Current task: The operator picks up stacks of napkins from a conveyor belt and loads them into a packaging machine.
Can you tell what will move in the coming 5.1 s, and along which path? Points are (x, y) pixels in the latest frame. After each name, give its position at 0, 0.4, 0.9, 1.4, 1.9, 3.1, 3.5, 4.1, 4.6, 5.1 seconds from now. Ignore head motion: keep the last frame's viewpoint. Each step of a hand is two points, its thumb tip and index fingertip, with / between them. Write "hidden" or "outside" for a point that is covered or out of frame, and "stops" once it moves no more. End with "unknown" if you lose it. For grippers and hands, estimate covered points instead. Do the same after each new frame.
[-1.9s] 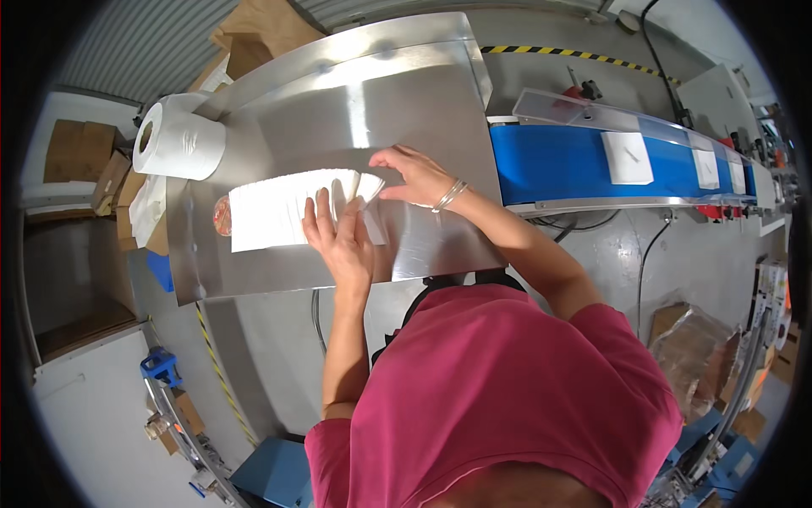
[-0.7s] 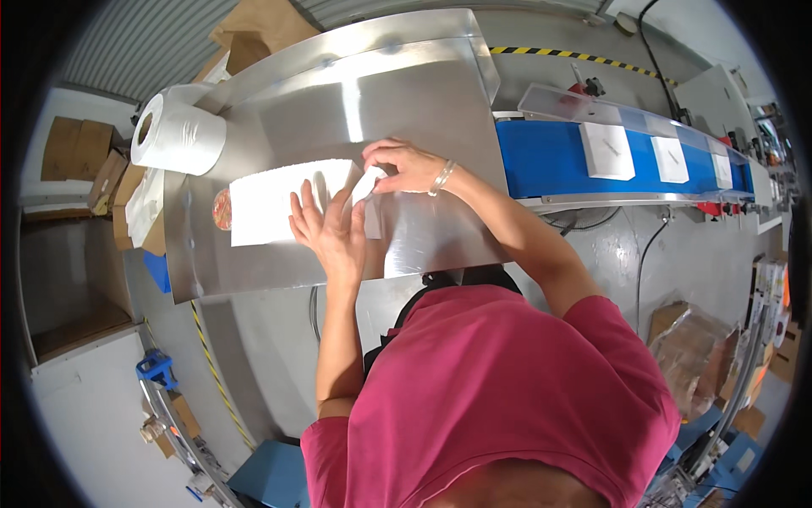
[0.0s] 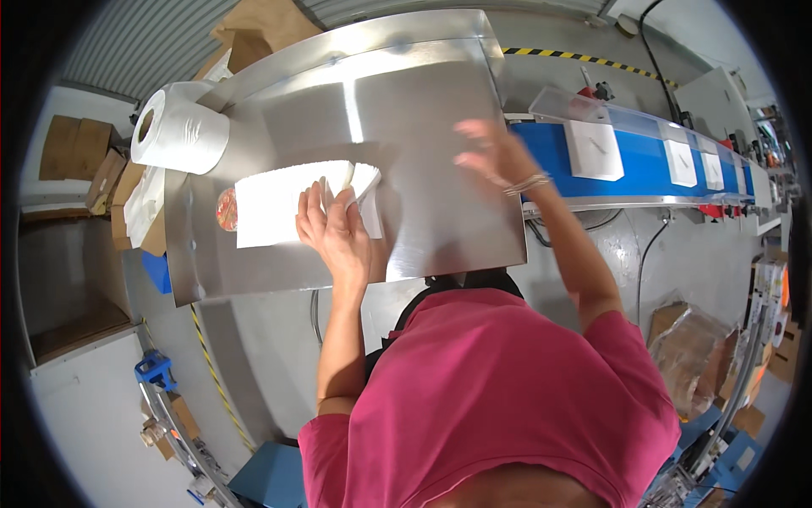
short row of white napkins: (289, 203) (293, 199) (286, 201) (290, 199) (282, 199) (278, 205) (284, 203) (277, 203) (281, 202) (273, 198)
white napkin bundle: (365, 184) (413, 184) (593, 152) (593, 152) (593, 152) (593, 152) hidden hidden hidden hidden
white napkin bundle: hidden hidden (350, 184) (492, 178) (729, 195) (729, 195) (729, 195) (729, 195) hidden hidden
white napkin bundle: hidden hidden hidden hidden (361, 180) (727, 186) stops
white napkin bundle: hidden hidden hidden hidden hidden (341, 200) (444, 175) (615, 158) stops
white napkin bundle: hidden hidden hidden hidden hidden hidden hidden (328, 197) (494, 159) (617, 158)
left hand: (350, 210)/(347, 191) (350, 205)/(329, 185) (341, 209)/(339, 192) (333, 209)/(317, 186) (331, 212)/(332, 195) (323, 217)/(322, 199) (312, 213)/(296, 192) (317, 219)/(316, 200) (298, 217)/(284, 195) (308, 218)/(305, 201)
right hand: (464, 161)/(463, 126) (418, 163)/(418, 153) (523, 137)/(536, 113) (423, 161)/(426, 149) (530, 134)/(547, 112) (382, 192)/(367, 164) (451, 149)/(456, 148) (362, 193)/(350, 159) (509, 141)/(515, 140) (367, 187)/(352, 154)

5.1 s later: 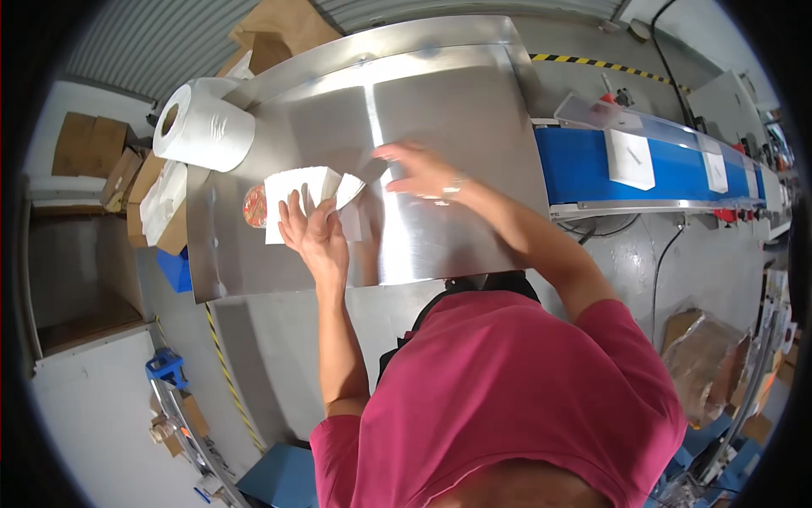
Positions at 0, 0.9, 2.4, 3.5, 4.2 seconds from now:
short row of white napkins: (298, 198) (290, 201) (473, 190) (469, 186) (465, 190)
white napkin bundle: (349, 192) (609, 154) (609, 154) hidden hidden
white napkin bundle: hidden (330, 193) (719, 167) (719, 167) hidden
white napkin bundle: hidden hidden (482, 203) (652, 162) (652, 162)
white napkin bundle: hidden hidden hidden (590, 180) (573, 167)
left hand: (332, 218)/(330, 201) (317, 219)/(314, 204) (483, 224)/(485, 193) (474, 218)/(480, 191) (461, 214)/(458, 187)
right hand: (390, 188)/(376, 156) (516, 133)/(529, 110) (573, 180)/(574, 155) (609, 159)/(620, 138) (560, 158)/(562, 155)

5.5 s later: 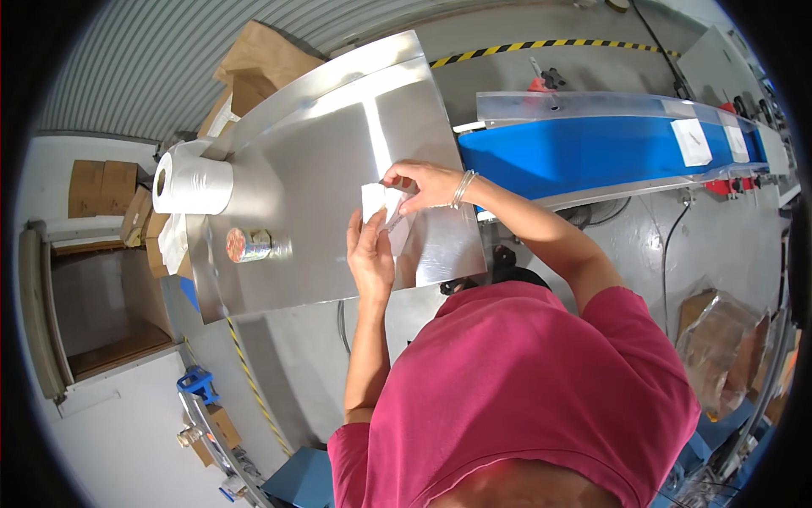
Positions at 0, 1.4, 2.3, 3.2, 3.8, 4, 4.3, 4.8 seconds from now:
short row of white napkins: (374, 203) (511, 182) (620, 132) hidden hidden hidden hidden hidden
white napkin bundle: (396, 210) (652, 138) (652, 138) hidden hidden hidden hidden hidden
left hand: (380, 236)/(380, 211) (484, 193)/(496, 185) (483, 182)/(485, 176) (495, 227)/(482, 220) (567, 317)/(577, 307) (567, 425)/(577, 422) (554, 457)/(560, 454) (540, 471)/(541, 462)
right hand: (404, 211)/(388, 185) (608, 131)/(614, 114) (646, 121)/(655, 122) (448, 332)/(452, 328) (432, 395)/(434, 391) (407, 415)/(405, 412) (409, 431)/(407, 428) (475, 498)/(476, 494)

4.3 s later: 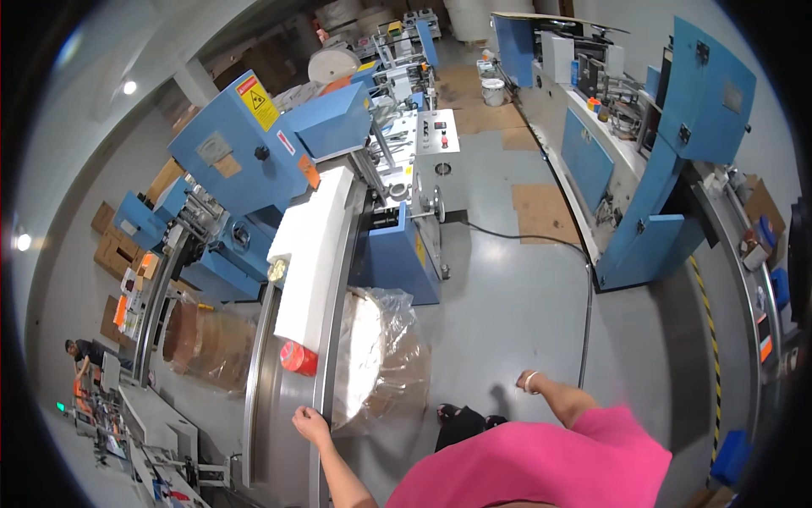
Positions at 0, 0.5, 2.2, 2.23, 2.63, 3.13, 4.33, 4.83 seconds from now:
long row of white napkins: (311, 279) (311, 279) (307, 268) (307, 267) (303, 263) (304, 260) (307, 268) (307, 285)
left hand: (307, 410)/(304, 410) (323, 389)/(327, 393) (315, 356)/(303, 364) (311, 356)/(302, 364) (309, 362)/(301, 372) (308, 359)/(300, 370) (293, 359)/(300, 360) (305, 335)/(297, 352)
right hand: (515, 387)/(520, 386) (401, 350)/(402, 353) (347, 230)/(343, 214) (347, 229)/(343, 212) (344, 227)/(336, 214) (344, 227)/(336, 215) (325, 239)/(336, 235) (323, 242)/(332, 240)

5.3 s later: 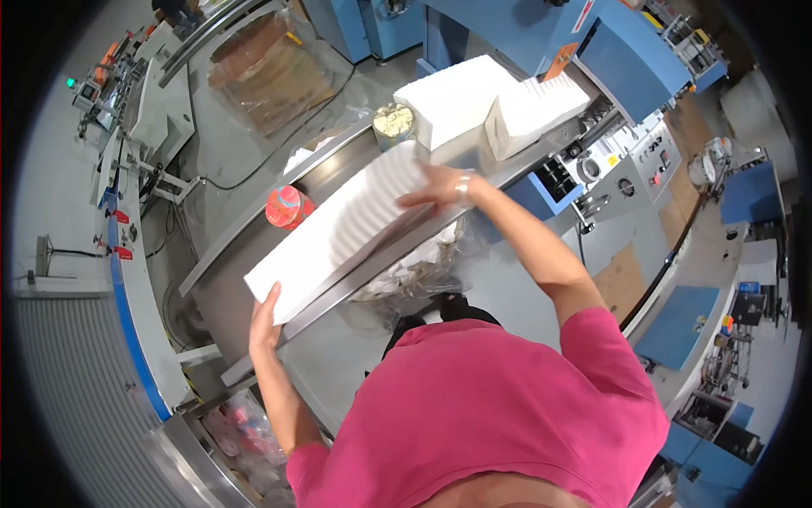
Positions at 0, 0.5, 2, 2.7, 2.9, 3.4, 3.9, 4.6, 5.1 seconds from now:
long row of white napkins: (343, 231) (322, 229) (324, 224) (316, 238) (306, 255) (300, 260) (234, 278) (194, 462) (214, 479)
red can: (288, 207) (288, 207) (454, 135) (474, 146) (474, 146) (474, 146) (474, 146) hidden hidden
left hand: (277, 285)/(277, 276) (271, 290)/(255, 280) (261, 292)/(256, 282) (262, 289)/(254, 286) (252, 298)/(249, 288) (254, 296)/(251, 284) (212, 344)/(198, 324) (219, 495)/(225, 492) (234, 502)/(254, 500)
right hand: (403, 204)/(418, 159) (381, 182)/(394, 161) (447, 148)/(477, 130) (359, 178)/(373, 163) (357, 205)/(371, 186) (344, 222)/(356, 194) (280, 220)/(277, 182) (170, 433)/(164, 424) (183, 467)/(185, 458)

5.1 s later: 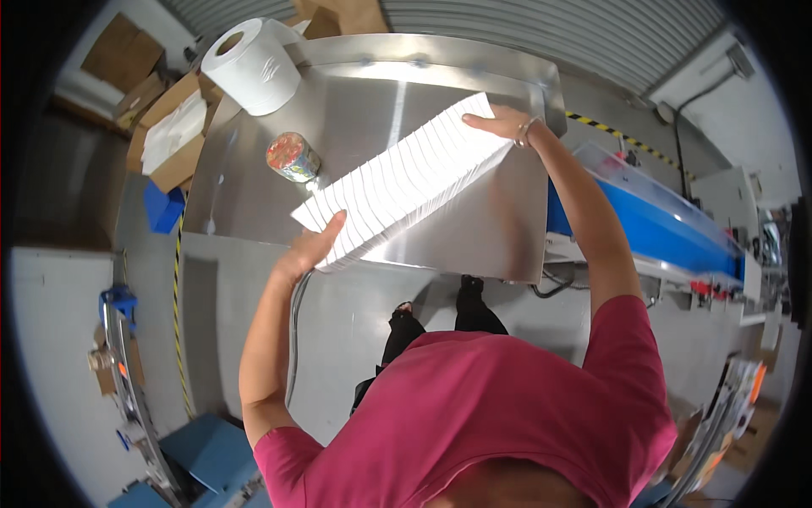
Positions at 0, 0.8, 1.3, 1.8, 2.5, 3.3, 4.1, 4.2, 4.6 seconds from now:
long row of white napkins: (403, 178) (433, 207) (413, 194) (438, 196) (440, 189) (431, 190) (426, 188) (425, 189) (418, 182)
white napkin bundle: hidden hidden hidden (582, 213) (579, 214) (708, 242) stops
white napkin bundle: hidden hidden hidden hidden hidden (496, 228) (638, 217) stops
left hand: (342, 214)/(331, 219) (540, 254)/(531, 248) (514, 246)/(503, 237) (521, 243)/(519, 205) (508, 237)/(518, 220) (491, 230)/(503, 213) (479, 224)/(489, 207) (479, 224)/(489, 208) (490, 226)/(494, 214)
right hand: (462, 122)/(470, 119) (318, 193)/(298, 164) (529, 180)/(512, 151) (520, 229)/(518, 203) (525, 230)/(521, 209) (575, 208)/(583, 186) (597, 201)/(612, 186) (580, 203)/(591, 184) (507, 224)/(499, 201)

